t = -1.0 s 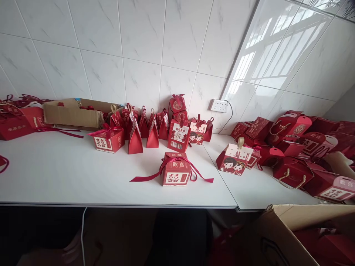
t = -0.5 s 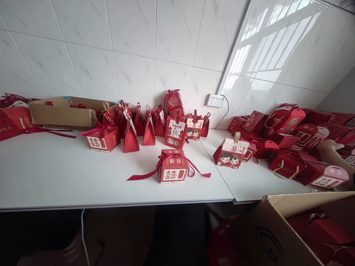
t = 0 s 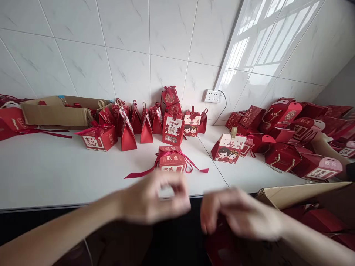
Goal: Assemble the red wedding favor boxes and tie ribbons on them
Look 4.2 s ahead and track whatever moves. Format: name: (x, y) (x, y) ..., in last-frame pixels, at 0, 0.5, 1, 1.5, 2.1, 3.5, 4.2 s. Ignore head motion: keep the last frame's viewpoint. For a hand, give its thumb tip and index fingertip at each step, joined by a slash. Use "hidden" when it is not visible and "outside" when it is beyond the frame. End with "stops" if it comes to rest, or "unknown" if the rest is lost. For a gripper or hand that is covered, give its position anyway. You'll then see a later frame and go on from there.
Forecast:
red favor box with gold characters and satin ribbon: (171, 162) (169, 166) (171, 184) (173, 190) (180, 194) (178, 191) (177, 191)
left hand: (182, 197)/(176, 203) (163, 153)/(156, 162) (162, 169)/(152, 177) (163, 169)/(151, 178) (170, 180)/(155, 185) (172, 169)/(169, 173) (170, 166)/(164, 172)

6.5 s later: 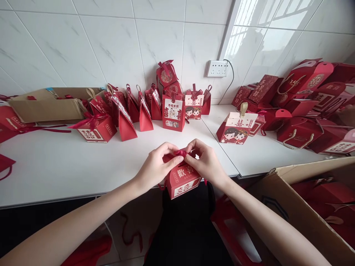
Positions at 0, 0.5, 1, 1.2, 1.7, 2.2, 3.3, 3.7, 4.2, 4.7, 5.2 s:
left hand: (184, 156)/(179, 154) (184, 153)/(176, 156) (184, 152)/(175, 156) (184, 152)/(175, 156) (180, 151)/(174, 156) (178, 152)/(172, 155) (175, 157)/(168, 168) (174, 156)/(168, 168) (169, 159)/(161, 169) (176, 159)/(165, 170) (175, 161)/(170, 171)
right hand: (183, 154)/(187, 155) (182, 152)/(188, 155) (182, 154)/(186, 157) (184, 153)/(187, 154) (187, 162)/(184, 161) (189, 160)/(185, 163) (192, 163)/(206, 177) (186, 155)/(202, 169) (196, 157)/(205, 170) (207, 149)/(209, 161) (185, 163)/(183, 164)

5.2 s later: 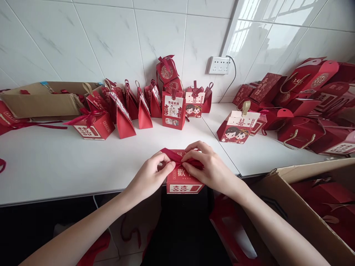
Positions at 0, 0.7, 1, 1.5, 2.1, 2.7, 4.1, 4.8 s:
left hand: (176, 160)/(170, 170) (178, 161)/(171, 171) (176, 161)/(170, 172) (176, 162)/(169, 173) (176, 165)/(181, 167) (176, 161)/(186, 154) (178, 160)/(191, 164) (177, 157)/(193, 153)
right hand: (186, 163)/(183, 164) (175, 150)/(176, 152) (174, 151)/(174, 154) (182, 146)/(182, 144) (206, 177)/(207, 174) (205, 148)/(208, 150) (177, 146)/(180, 150) (201, 155)/(214, 170)

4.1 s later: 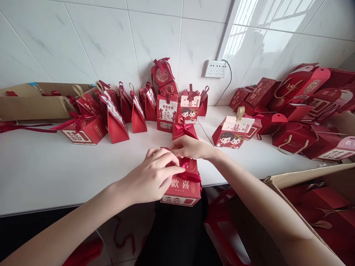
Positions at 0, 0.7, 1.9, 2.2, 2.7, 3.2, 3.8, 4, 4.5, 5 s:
red favor box with gold characters and satin ribbon: (182, 183) (180, 181) (181, 175) (180, 177) (180, 176) (180, 175) (180, 178) (181, 179) (181, 183) (181, 180)
left hand: (169, 169)/(182, 172) (168, 165)/(186, 160) (168, 160)/(157, 175) (163, 160)/(154, 177) (166, 165)/(155, 180) (163, 166)/(155, 181) (165, 167)/(156, 182) (164, 171)/(159, 174) (164, 176)/(181, 172) (165, 173)/(181, 171)
right hand: (169, 153)/(172, 156) (192, 164)/(206, 180) (194, 160)/(207, 176) (196, 161)/(206, 176) (197, 162)/(206, 178) (198, 162)/(201, 177) (182, 154)/(193, 157) (166, 162)/(171, 162) (190, 142)/(193, 155) (178, 150)/(182, 155)

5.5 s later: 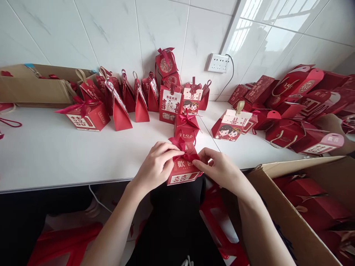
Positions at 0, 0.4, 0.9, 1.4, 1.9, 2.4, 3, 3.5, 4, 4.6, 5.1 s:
red favor box with gold characters and satin ribbon: (184, 164) (184, 164) (183, 165) (180, 164) (180, 158) (183, 156) (184, 158) (186, 161) stops
left hand: (170, 155)/(184, 154) (171, 155)/(184, 153) (168, 154)/(158, 169) (162, 153)/(158, 167) (133, 152)/(140, 149) (164, 150)/(164, 152) (173, 177)/(171, 184) (189, 142)/(188, 145) (190, 147)/(187, 149) stops
right hand: (195, 160)/(203, 166) (193, 151)/(198, 156) (192, 146)/(200, 159) (197, 147)/(199, 159) (205, 156)/(212, 150) (186, 168)/(201, 144) (204, 165)/(205, 151) (205, 163)/(203, 162) (203, 167)/(201, 170) (205, 170)/(204, 177) (194, 181)/(199, 193)

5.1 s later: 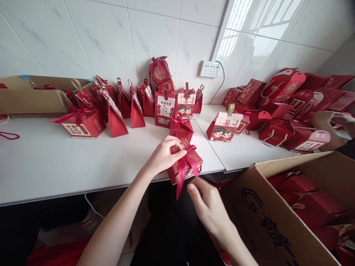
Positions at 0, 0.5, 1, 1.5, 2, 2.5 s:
left hand: (185, 151)/(182, 153) (185, 150)/(181, 153) (185, 149)/(182, 153) (184, 152)/(181, 154) (182, 147)/(179, 148) (170, 150)/(158, 163)
right hand: (189, 183)/(194, 195) (182, 181)/(184, 193) (206, 163)/(200, 179) (197, 174)/(194, 190) (214, 159)/(204, 173) (189, 141)/(198, 153)

